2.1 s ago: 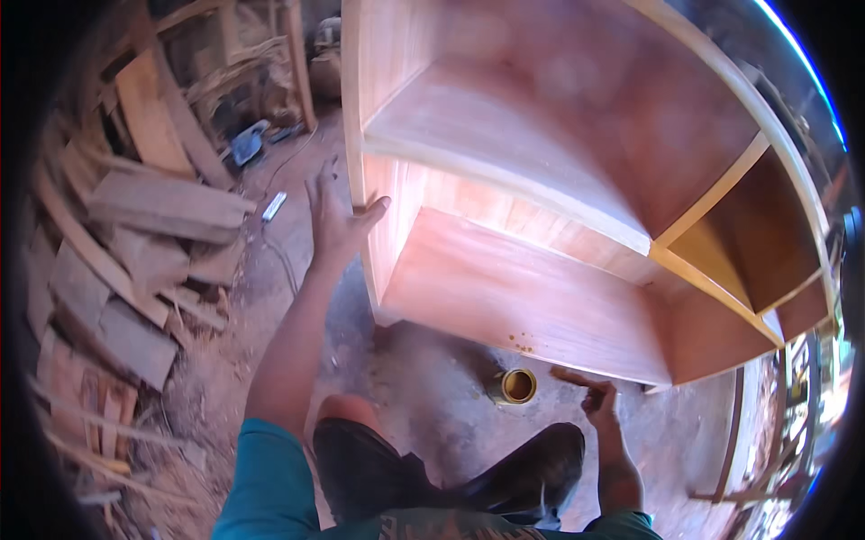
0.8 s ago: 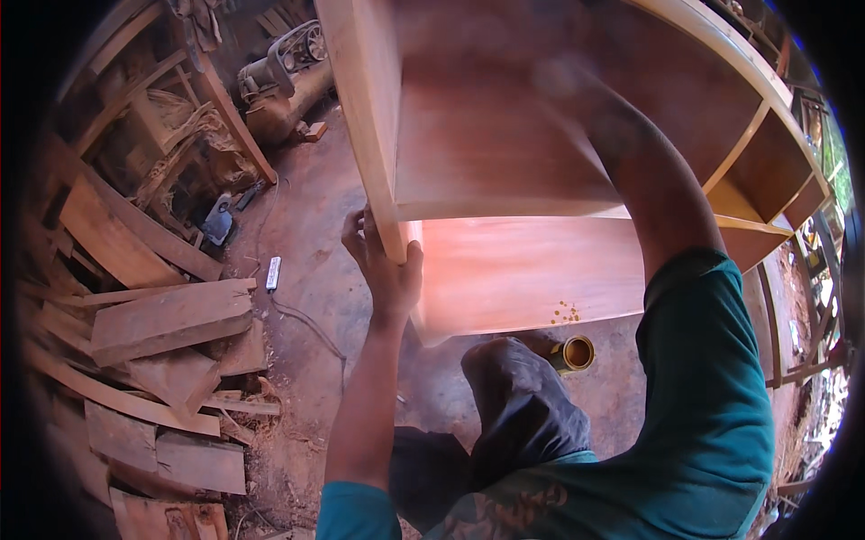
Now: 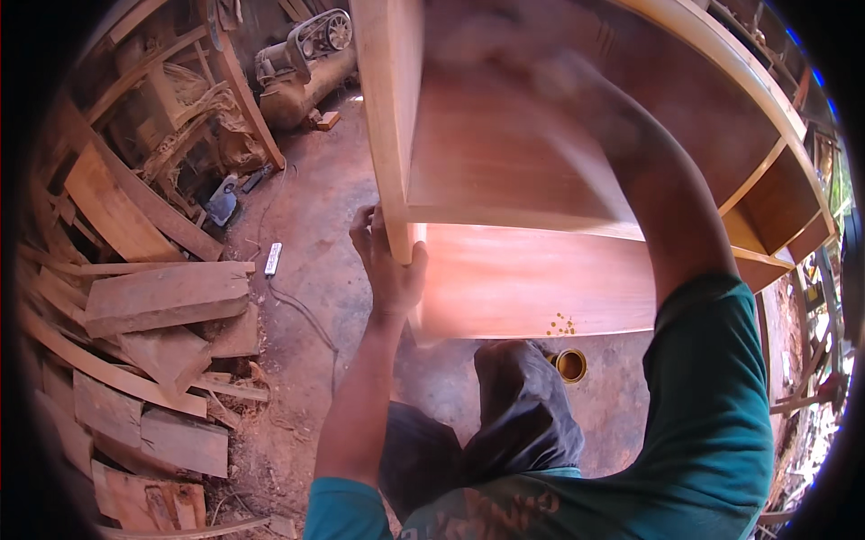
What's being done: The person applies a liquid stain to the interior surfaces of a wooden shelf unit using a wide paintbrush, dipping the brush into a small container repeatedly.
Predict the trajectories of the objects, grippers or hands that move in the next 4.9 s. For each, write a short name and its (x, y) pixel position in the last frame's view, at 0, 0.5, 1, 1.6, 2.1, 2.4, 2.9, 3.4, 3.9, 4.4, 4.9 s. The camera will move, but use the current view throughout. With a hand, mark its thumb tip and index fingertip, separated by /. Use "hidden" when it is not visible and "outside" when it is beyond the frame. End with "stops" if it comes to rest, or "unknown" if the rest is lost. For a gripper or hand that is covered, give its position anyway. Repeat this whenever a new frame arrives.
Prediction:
wide paintbrush with dark-tipped handle: hidden hidden hidden hidden hidden hidden hidden hidden hidden (688, 149) (721, 187)
left hand: (413, 245)/(390, 201) (416, 241)/(391, 199) (422, 242)/(391, 204) (417, 244)/(393, 203) (423, 242)/(403, 198) (417, 240)/(394, 196) (421, 238)/(395, 193) (425, 239)/(398, 193) (425, 241)/(399, 192) (428, 238)/(403, 188) (422, 241)/(396, 193)
right hand: (463, 22)/(446, 5) (460, 24)/(448, 9) (458, 20)/(448, 5) (542, 44)/(538, 39) (575, 74)/(578, 68) (546, 61)/(554, 61) (647, 117)/(664, 135) (633, 95)/(638, 91) (643, 78)/(652, 76) (695, 143)/(700, 129) (707, 195)/(713, 181)

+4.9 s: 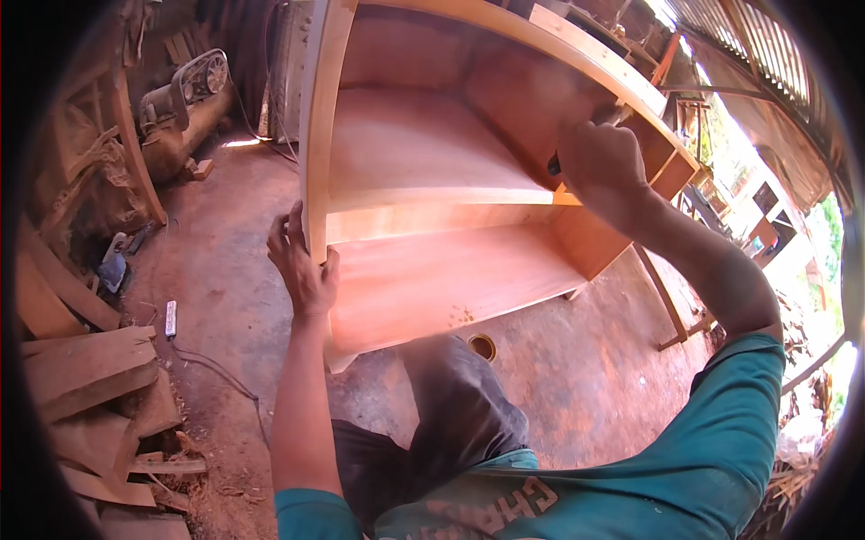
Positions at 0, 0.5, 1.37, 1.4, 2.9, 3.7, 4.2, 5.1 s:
right hand: (562, 155)/(566, 144) (441, 89)/(439, 86) (367, 57)/(364, 55) (363, 58)/(360, 55) (417, 54)/(414, 51) (417, 59)/(415, 56) (442, 64)/(441, 60) (454, 66)/(455, 62)

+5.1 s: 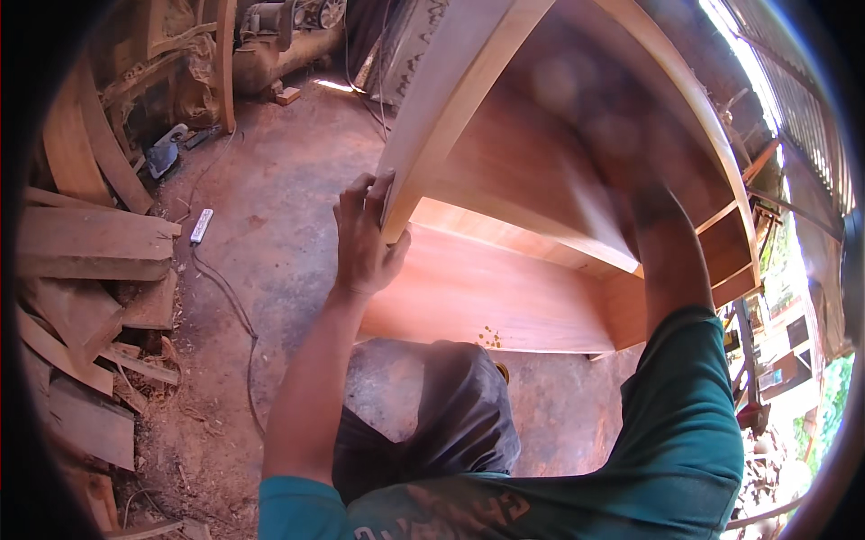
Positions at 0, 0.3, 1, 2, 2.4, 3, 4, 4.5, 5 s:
wide paintbrush with dark-tipped handle: hidden hidden hidden hidden hidden (611, 381) (512, 395) (554, 388) (570, 351)
left hand: (402, 222)/(389, 175) (402, 220)/(387, 177) (399, 224)/(389, 174) (396, 225)/(387, 177) (395, 225)/(387, 184) (386, 211)/(351, 167) (367, 211)/(357, 194) (380, 217)/(340, 170) (379, 221)/(351, 178)
right hand: (586, 93)/(587, 90) (587, 96)/(588, 92) (582, 87)/(585, 84) (550, 51)/(553, 48) (557, 74)/(559, 64) (614, 398)/(611, 387) (519, 401)/(515, 396) (577, 404)/(565, 399) (585, 48)/(572, 40)

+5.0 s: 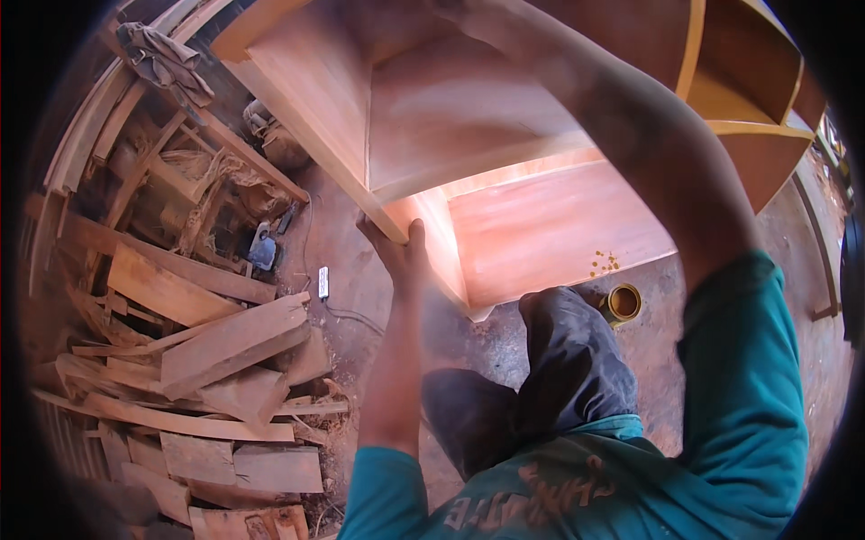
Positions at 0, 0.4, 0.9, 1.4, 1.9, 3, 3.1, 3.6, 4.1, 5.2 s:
wide paintbrush with dark-tipped handle: (663, 259) (611, 187) (377, 15) (416, 22) (388, 32) hidden hidden hidden (384, 56) (658, 301)
left hand: (419, 219)/(378, 200) (413, 233)/(368, 216) (415, 220)/(378, 200) (417, 220)/(375, 202) (419, 230)/(385, 204) (422, 224)/(383, 200) (416, 233)/(374, 212) (416, 228)/(367, 210) (410, 236)/(363, 216) (413, 210)/(379, 193)
right hand: outside outside outside/(359, 13) outside/(423, 11) (387, 34)/(387, 42) outside (390, 4)/(384, 13) outside (379, 20)/(372, 26) (663, 303)/(662, 298)

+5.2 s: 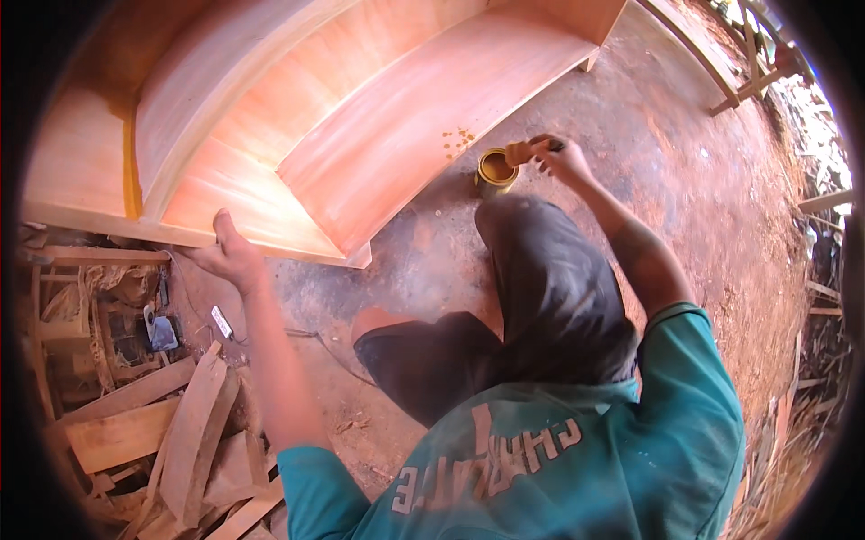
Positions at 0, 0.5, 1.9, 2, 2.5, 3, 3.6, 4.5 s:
wide paintbrush with dark-tipped handle: (531, 150) (519, 155) (142, 84) (121, 47) (146, 78) (132, 58) (127, 62) hidden
left hand: (219, 207)/(183, 213) (217, 217)/(191, 219) (231, 222)/(197, 222) (230, 216)/(195, 216) (226, 218)/(195, 219) (229, 232)/(204, 234) (229, 220)/(198, 220) (229, 213)/(198, 213)
right hand: (538, 148)/(534, 146) (517, 153)/(516, 154) (123, 62)/(129, 77) unknown

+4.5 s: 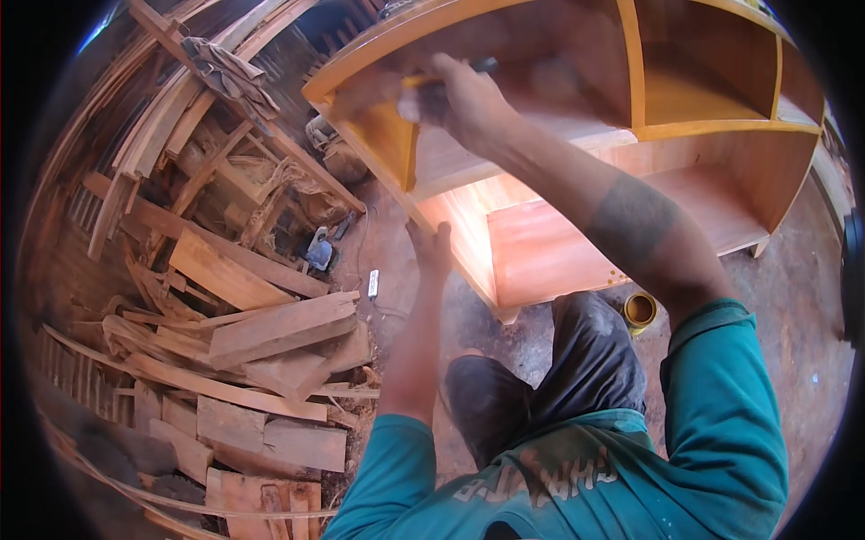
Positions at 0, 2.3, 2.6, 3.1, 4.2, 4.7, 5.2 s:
wide paintbrush with dark-tipped handle: (409, 82) hidden hidden hidden (560, 79) (670, 311) (656, 318)
right hand: (428, 81)/(417, 89) (478, 61)/(481, 47) (478, 63)/(479, 48) (487, 55)/(487, 37) (558, 75)/(569, 64) (672, 313)/(670, 309) (659, 320)/(658, 318)

